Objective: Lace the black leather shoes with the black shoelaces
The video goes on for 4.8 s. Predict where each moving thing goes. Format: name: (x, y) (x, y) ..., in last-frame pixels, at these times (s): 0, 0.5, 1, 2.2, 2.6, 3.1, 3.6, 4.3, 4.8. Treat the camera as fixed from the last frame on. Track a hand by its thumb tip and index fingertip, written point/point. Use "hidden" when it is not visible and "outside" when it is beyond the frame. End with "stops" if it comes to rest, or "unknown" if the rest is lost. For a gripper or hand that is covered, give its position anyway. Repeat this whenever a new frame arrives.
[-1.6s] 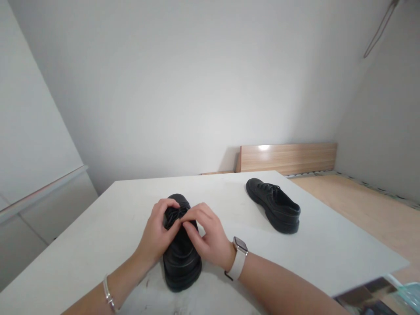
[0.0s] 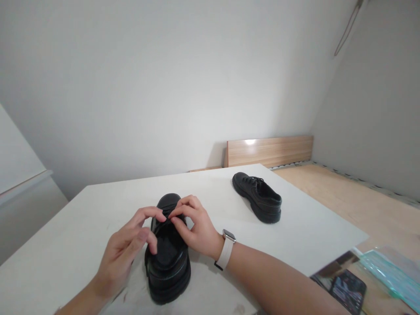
left hand: (145, 226)/(152, 251) (160, 223)/(162, 222) (157, 220)/(157, 221) (153, 216)/(151, 219) (150, 213)/(150, 213) (148, 220)/(150, 222) (147, 214)/(155, 218) (162, 226)/(164, 224) (163, 221)/(161, 222)
right hand: (174, 219)/(169, 220) (180, 211)/(177, 210) (179, 211)/(181, 213) (186, 207)/(186, 209) (185, 205)/(189, 204) (184, 207)/(184, 199) (183, 200)/(178, 205) (180, 210)/(181, 212) (181, 208)/(185, 204)

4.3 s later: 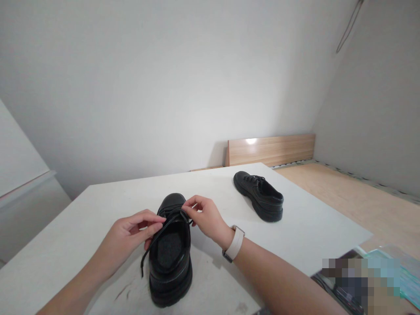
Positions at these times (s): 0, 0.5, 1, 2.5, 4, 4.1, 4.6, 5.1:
black shoelace: (172, 216) (172, 215) (173, 212) (171, 211) (171, 207) stops
left hand: (164, 223)/(165, 222) (164, 218)/(163, 220) (162, 218)/(158, 214) unknown
right hand: (181, 208)/(183, 210) (182, 206)/(186, 202) (187, 202)/(190, 197) (184, 203)/(184, 204) (190, 199)/(192, 199) (192, 199)/(193, 198) (183, 208)/(189, 209) (201, 184)/(203, 192)

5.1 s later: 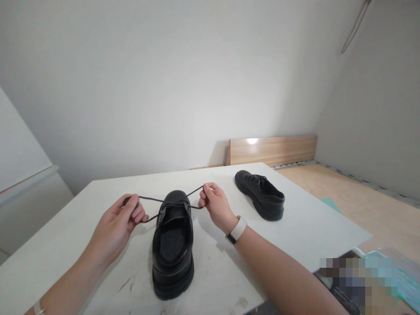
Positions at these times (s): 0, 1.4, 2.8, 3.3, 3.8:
left hand: (142, 194)/(136, 209) (149, 199)/(156, 198) (158, 203)/(153, 201) (155, 202)/(156, 205) (158, 212)/(156, 215)
right hand: (203, 181)/(205, 190) (199, 186)/(201, 195) (186, 196)/(186, 197) (196, 190)/(193, 197) (193, 202)/(194, 202)

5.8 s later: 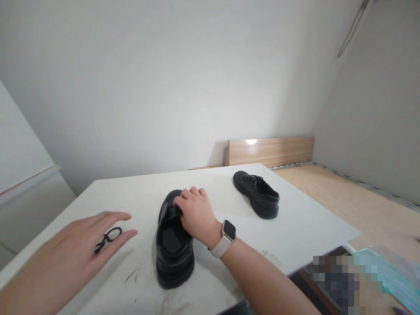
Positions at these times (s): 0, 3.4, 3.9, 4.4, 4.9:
black leather shoe: (175, 242) hidden (173, 236) (159, 237) (81, 198)
gray insole: hidden (155, 180) (133, 217) (108, 260) (108, 260)
right hand: (183, 209)/(177, 208) (132, 193)/(113, 175) unknown

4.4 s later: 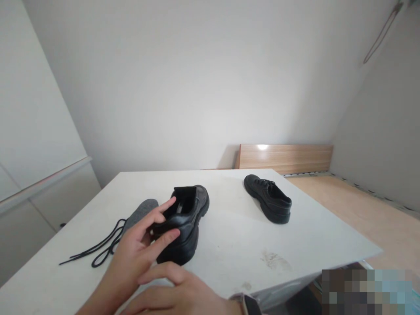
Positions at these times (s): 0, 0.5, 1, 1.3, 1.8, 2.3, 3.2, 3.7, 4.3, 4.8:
black leather shoe: (182, 222) (119, 184) (118, 196) stops
black leather shoe: (268, 198) (268, 198) (268, 197) (265, 202) (201, 216) (197, 229) stops
black shoelace: (266, 184) (266, 184) (266, 184) (266, 187) (200, 199) (198, 195) (201, 202) (205, 199) (198, 202) (199, 201)
left hand: (175, 226)/(164, 231) (118, 184)/(108, 192) (115, 195)/(104, 202) (116, 194)/(114, 192) (178, 204)/(183, 200) (187, 207)/(192, 200) (192, 210)/(196, 211) (193, 208)/(197, 209) (183, 201)/(184, 206) (188, 206)/(186, 206)
right hand: outside (261, 211)/(258, 206) (274, 204)/(275, 202) (261, 197)/(264, 199) (189, 226)/(194, 237) (204, 201)/(201, 195) (206, 212)/(200, 204) (207, 205)/(207, 206) (202, 202)/(201, 201) (204, 199)/(203, 201)

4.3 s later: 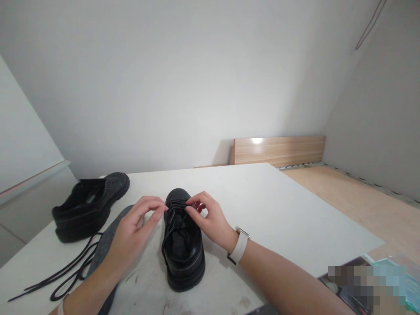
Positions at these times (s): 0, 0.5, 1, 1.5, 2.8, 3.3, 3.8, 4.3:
black shoelace: (177, 213) (179, 211) (178, 210) (177, 208) (179, 211) (180, 209) (178, 203) (178, 206)
left hand: (163, 210)/(165, 215) (171, 214)/(170, 213) (171, 214)/(170, 216) unknown
right hand: (188, 208)/(187, 206) (191, 204)/(189, 206) (190, 207)/(189, 207) (196, 205)/(194, 196) (188, 205)/(189, 207) (193, 202)/(194, 201) (202, 191)/(207, 191) (195, 196)/(190, 200)

